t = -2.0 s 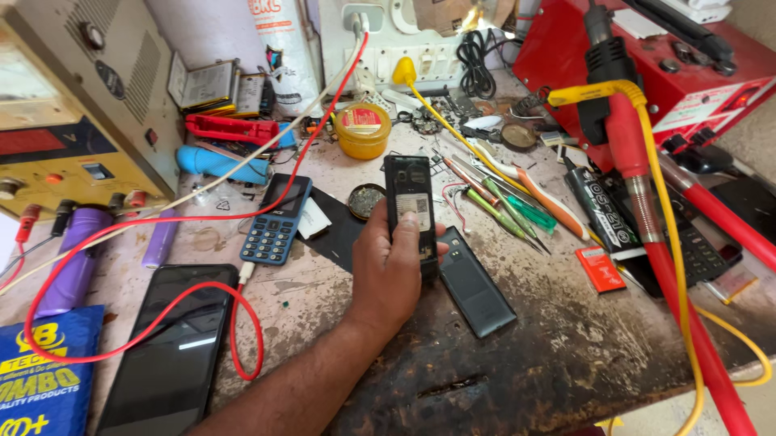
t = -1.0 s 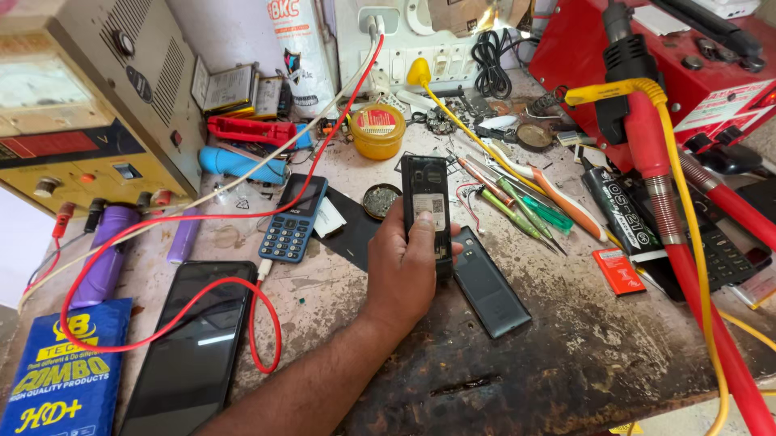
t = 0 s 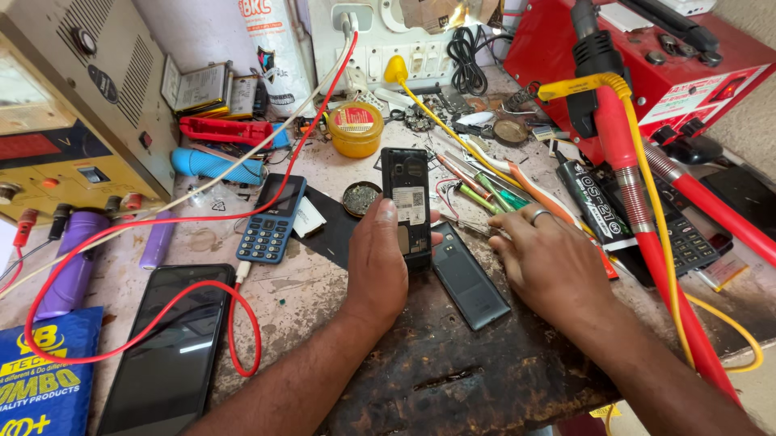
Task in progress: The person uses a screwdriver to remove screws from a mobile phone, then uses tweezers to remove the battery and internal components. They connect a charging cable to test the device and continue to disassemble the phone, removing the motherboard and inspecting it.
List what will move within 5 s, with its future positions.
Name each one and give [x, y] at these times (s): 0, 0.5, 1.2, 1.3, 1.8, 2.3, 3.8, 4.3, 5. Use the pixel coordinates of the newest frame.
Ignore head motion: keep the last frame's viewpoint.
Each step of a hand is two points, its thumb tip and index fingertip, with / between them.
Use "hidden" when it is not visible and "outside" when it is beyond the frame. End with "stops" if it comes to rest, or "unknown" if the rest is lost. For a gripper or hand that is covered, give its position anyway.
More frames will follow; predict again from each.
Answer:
black phone body (front housing): [407, 203] [397, 198] [405, 188] [405, 188] [407, 197] [400, 206] [391, 183] [387, 209] [371, 204]
dark phone back cover: [469, 277] [469, 277] [469, 277] [469, 277] [469, 277] [469, 277] [469, 277] [469, 277] [465, 300]
black metal tweezers: [478, 228] hidden hidden hidden hidden [485, 234] hidden [465, 223] [428, 209]
left hand: [384, 203]/[421, 200] [369, 191]/[411, 185] [377, 190]/[407, 181] [378, 191]/[407, 181] [394, 197]/[414, 170] [382, 196]/[419, 198] [399, 197]/[389, 176] [403, 209]/[392, 189] [385, 207]/[366, 183]
right hand: [494, 241]/[498, 226] [435, 205]/[432, 175] [438, 218]/[432, 160] [439, 217]/[433, 160] [444, 205]/[437, 165] [559, 228]/[566, 214] [443, 229]/[430, 196] [482, 242]/[494, 228] [431, 249]/[436, 234]

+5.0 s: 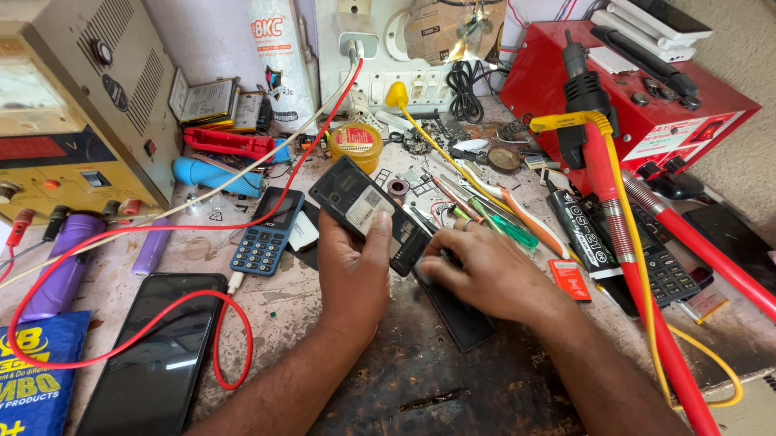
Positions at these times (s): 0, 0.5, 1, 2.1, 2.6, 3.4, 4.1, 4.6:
black phone body (front housing): [370, 216] [395, 228] [387, 219] [389, 222] [388, 221] [381, 217] [399, 231] [381, 216]
dark phone back cover: [458, 310] [475, 291] stops
black metal tweezers: [424, 223] [501, 170] [523, 184] [516, 208] [508, 213] [503, 236] [504, 180] [524, 196]
left hand: [383, 219]/[365, 196] [415, 231]/[409, 209] [409, 224]/[394, 199] [420, 237]/[408, 201] [417, 235]/[407, 201] [409, 226]/[401, 197] [426, 244]/[422, 215] [405, 221]/[396, 189]
right hand: [426, 262]/[431, 248] [487, 196]/[550, 123] [477, 199]/[503, 180] [454, 221]/[480, 201] [454, 223]/[480, 205] [448, 224]/[474, 212] [468, 215]/[483, 185] [463, 216]/[496, 184]

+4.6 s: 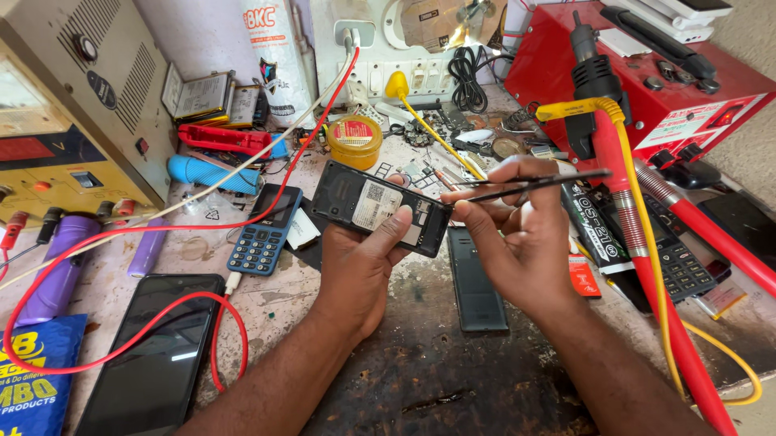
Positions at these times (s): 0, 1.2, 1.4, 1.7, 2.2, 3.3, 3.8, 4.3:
black phone body (front housing): [382, 208] [399, 234] [416, 238] [425, 240] [425, 239] [417, 253] [440, 287] [401, 200]
black metal tweezers: [527, 185] [535, 174] [527, 208] [523, 215] [523, 225] [505, 174] [510, 222] [511, 215]
left hand: [406, 212]/[397, 181] [356, 197]/[414, 194] [352, 196]/[419, 195] [372, 202]/[424, 190] [376, 202]/[421, 188] [362, 192]/[432, 192] [440, 229]/[463, 248] [410, 207]/[416, 190]
right hand: [466, 207]/[498, 174] [471, 196]/[506, 169] [455, 209]/[498, 189] [453, 209]/[491, 191] [457, 213]/[498, 195] [466, 198]/[482, 176] [452, 209]/[470, 184] [466, 197]/[483, 174]

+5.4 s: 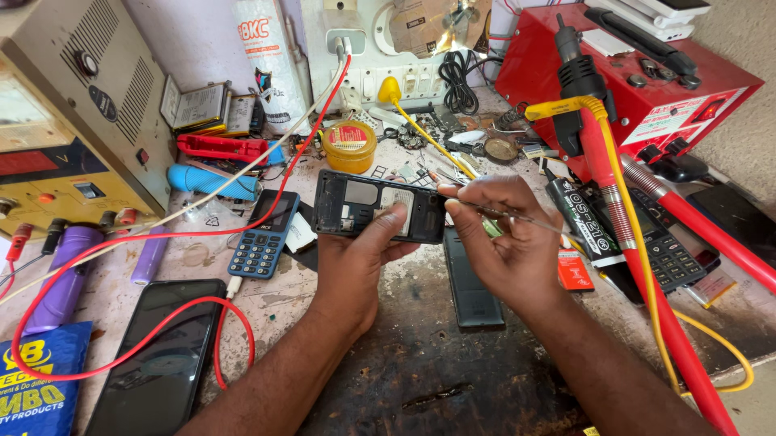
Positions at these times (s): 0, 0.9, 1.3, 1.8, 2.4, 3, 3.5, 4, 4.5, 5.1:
black phone body (front housing): [381, 208] [390, 220] [399, 229] [399, 229] [398, 226] [398, 235] [375, 226] [377, 226] [378, 225] [403, 252]
dark phone back cover: [473, 282] [473, 282] [473, 282] [473, 282] [473, 282] [473, 282] [473, 282] [473, 282] [476, 262] hidden
black metal tweezers: [503, 214] [510, 170] [494, 221] [510, 231] [488, 228] [481, 214] [466, 259] [528, 262] [484, 306] [509, 257]
black inner phone frame: hidden hidden hidden hidden hidden hidden [374, 216] [424, 231] [464, 242] [504, 184]
phone motherboard: hidden hidden hidden hidden hidden hidden hidden [382, 228] [382, 227] [403, 249]
left hand: [398, 211]/[393, 197] [405, 213]/[403, 187] [416, 225]/[414, 193] [421, 237]/[414, 200] [441, 249]/[428, 206] [408, 230]/[416, 207] [376, 207]/[387, 200] [368, 196]/[396, 207] [355, 193]/[392, 198] [346, 191]/[435, 210]
right hand: [455, 208]/[464, 196] [464, 198]/[482, 172] [447, 219]/[468, 199] [449, 221]/[471, 203] [436, 216]/[458, 207] [437, 215]/[450, 200] [413, 274]/[439, 231] [473, 255]/[522, 235] [464, 286]/[497, 266] [459, 222]/[467, 209]

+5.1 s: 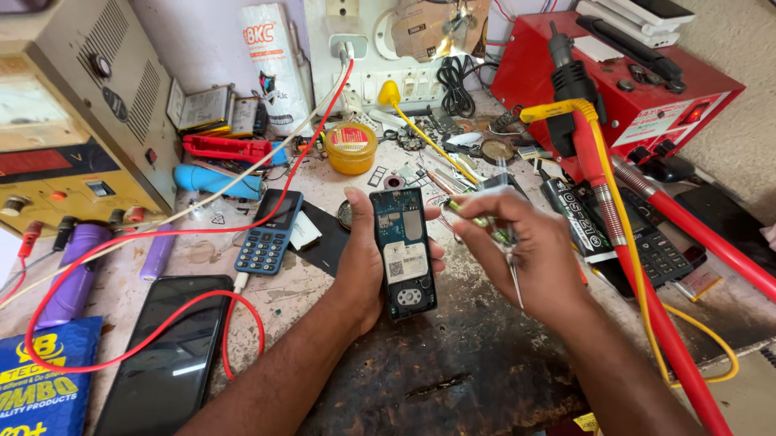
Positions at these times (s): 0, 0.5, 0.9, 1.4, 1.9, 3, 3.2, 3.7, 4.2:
black phone body (front housing): [404, 253] [408, 258] [408, 261] [409, 263] [415, 267] [418, 271] [419, 273] [420, 275] [408, 262]
black metal tweezers: [510, 260] [529, 200] [531, 185] [500, 220] [506, 171] [488, 157] [491, 155] [485, 154] [453, 214]
phone motherboard: [404, 251] [408, 255] [408, 259] [409, 261] [416, 265] [419, 269] [421, 270] [421, 273] [411, 257]
left hand: [348, 192]/[437, 212] [361, 194]/[441, 215] [366, 196]/[443, 224] [370, 196]/[437, 231] [385, 198]/[444, 225] [392, 201]/[448, 235] [400, 201]/[454, 239] [401, 199]/[451, 237] [388, 203]/[434, 235]
right hand: [460, 224]/[469, 212] [496, 183]/[487, 156] [483, 185]/[492, 162] [445, 219]/[455, 196] [458, 197]/[469, 172] [445, 194]/[452, 172] [451, 190]/[453, 170] [462, 180]/[456, 156] [454, 233]/[460, 214]

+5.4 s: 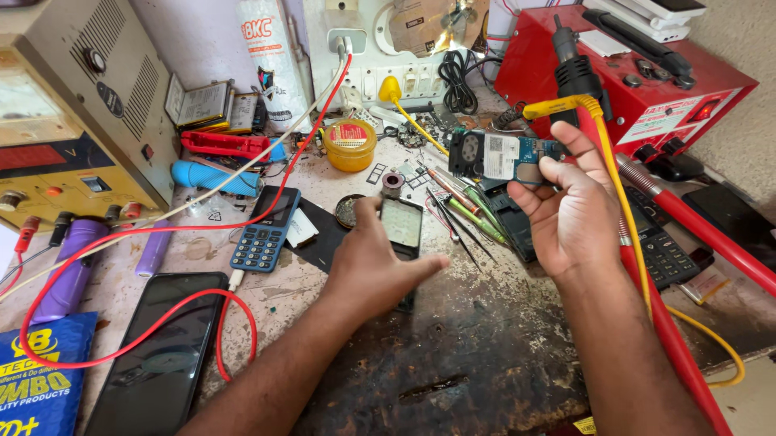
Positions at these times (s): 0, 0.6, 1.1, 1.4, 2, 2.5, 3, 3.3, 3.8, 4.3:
black phone body (front housing): [399, 242] [416, 231] [429, 221] hidden hidden hidden hidden hidden hidden hidden
phone motherboard: [506, 157] [486, 147] [425, 173] [398, 180] [403, 189] [412, 197] [421, 208] stops
left hand: [442, 263]/[372, 206] [453, 211]/[455, 153] [424, 178]/[427, 179] [376, 169]/[405, 159] [373, 175]/[413, 172] [381, 179]/[418, 182] [422, 225]/[437, 200] [422, 220]/[439, 201] [418, 212]/[436, 192] [422, 222]/[439, 202]
right hand: [551, 162]/[559, 131] [526, 160]/[541, 139] [444, 205]/[454, 187] [416, 242]/[421, 213] [429, 221]/[434, 188] [438, 217]/[438, 191] [438, 214]/[435, 187] [440, 216]/[439, 205] [440, 219]/[434, 194] [434, 223]/[437, 205]

